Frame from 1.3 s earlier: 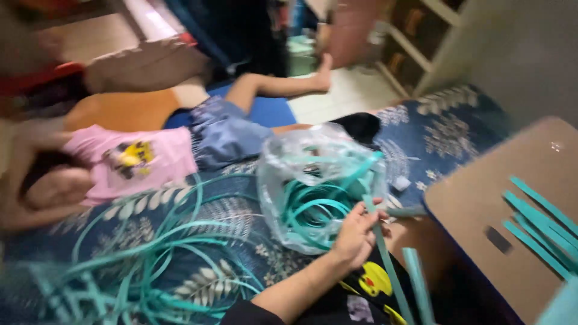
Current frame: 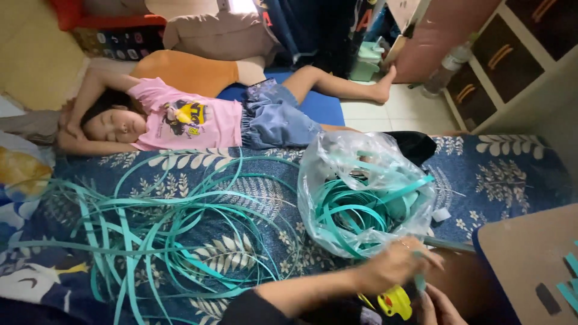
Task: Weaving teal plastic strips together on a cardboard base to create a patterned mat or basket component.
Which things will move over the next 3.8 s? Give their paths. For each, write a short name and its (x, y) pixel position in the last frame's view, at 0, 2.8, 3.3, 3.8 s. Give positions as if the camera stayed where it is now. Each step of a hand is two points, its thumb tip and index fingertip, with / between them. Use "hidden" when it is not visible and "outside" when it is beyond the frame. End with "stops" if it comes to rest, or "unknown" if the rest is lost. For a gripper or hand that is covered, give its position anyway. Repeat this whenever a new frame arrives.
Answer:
bunch of long teal strips: (419, 278) hidden hidden outside
right hand: (421, 290)/(418, 282) outside outside outside

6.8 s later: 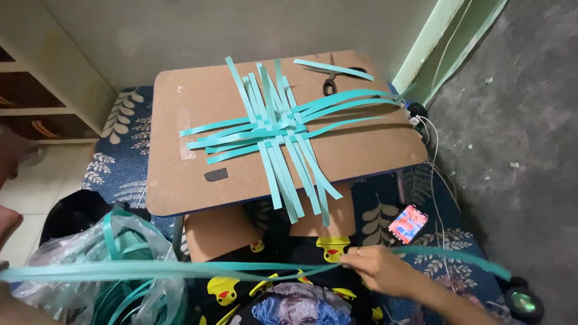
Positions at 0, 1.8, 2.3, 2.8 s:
black-handled scissors: (332, 76) (332, 76) (347, 73) (449, 114)
bunch of long teal strips: (244, 271) hidden hidden (375, 249)
short teal strip: (334, 69) (314, 62) (293, 84) (293, 84)
right hand: (354, 269)/(338, 261) (334, 68)/(332, 63) (349, 79)/(360, 75) (437, 114)/(441, 86)

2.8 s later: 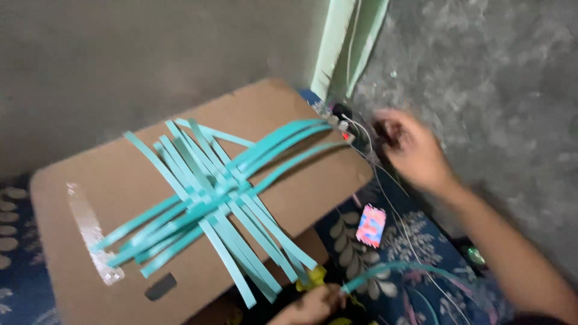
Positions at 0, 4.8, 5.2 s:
bunch of long teal strips: (361, 281) (390, 317) (418, 302)
left hand: (343, 291)/(344, 307) outside (424, 319)/outside
right hand: (382, 146)/(377, 118) (459, 289)/(448, 282) (415, 296)/(411, 283)

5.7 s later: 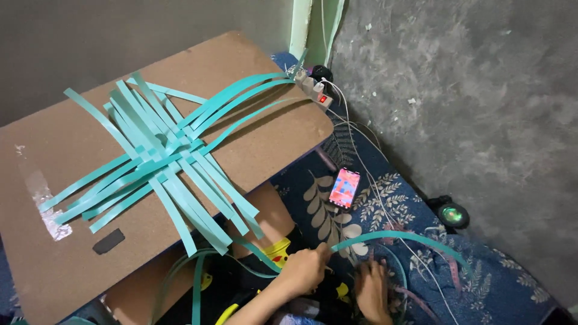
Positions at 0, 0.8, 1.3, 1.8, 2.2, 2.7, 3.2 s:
black-handled scissors: hidden (366, 283) (366, 291) (365, 288) (353, 284) (339, 282) (338, 279)
bunch of long teal strips: (338, 246) (324, 246) (318, 243) (318, 241) (321, 243) (322, 254) (323, 255)
left hand: (325, 260)/(325, 258) (308, 257)/(314, 260) (312, 246)/(311, 257) (309, 246)/(308, 258) (311, 249)/(316, 259) (314, 256)/(317, 266) (314, 258)/(319, 266)
right hand: (362, 275)/(358, 265) (370, 293)/(368, 283) (375, 293)/(380, 284) (391, 289)/(383, 287) (364, 285)/(357, 278) (332, 287)/(330, 272) (326, 297)/(330, 278)

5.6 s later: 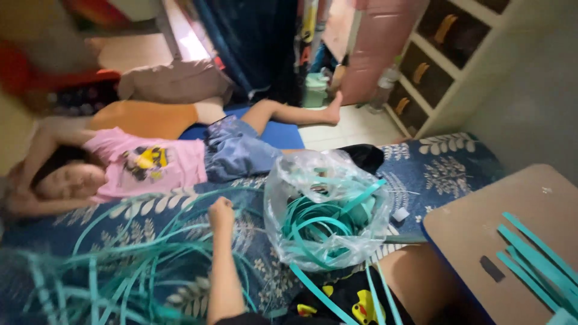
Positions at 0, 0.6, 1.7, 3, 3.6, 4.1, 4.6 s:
left hand: (231, 206)/(232, 205) outside outside outside outside outside outside

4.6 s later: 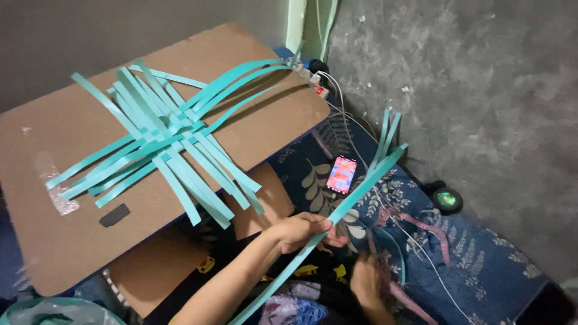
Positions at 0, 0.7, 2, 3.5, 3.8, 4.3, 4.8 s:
black-handled scissors: (364, 271) (360, 279) (364, 276) (361, 284) (390, 271) (370, 258) (388, 259)
bunch of long teal strips: (341, 212) (346, 218) (351, 219) (354, 217) (382, 207) (420, 173) (442, 189)
left hand: (333, 223)/(334, 236) (344, 225)/(346, 236) (350, 222)/(354, 235) (353, 223)/(355, 234) (386, 206)/(394, 219) (419, 165)/(433, 170) (442, 192)/(447, 204)
right hand: (361, 266)/(361, 254) (368, 300)/(361, 276) (371, 299)/(363, 274) (372, 309)/(364, 282) (394, 265)/(379, 259) (350, 251)/(346, 246) (415, 274)/(413, 253)

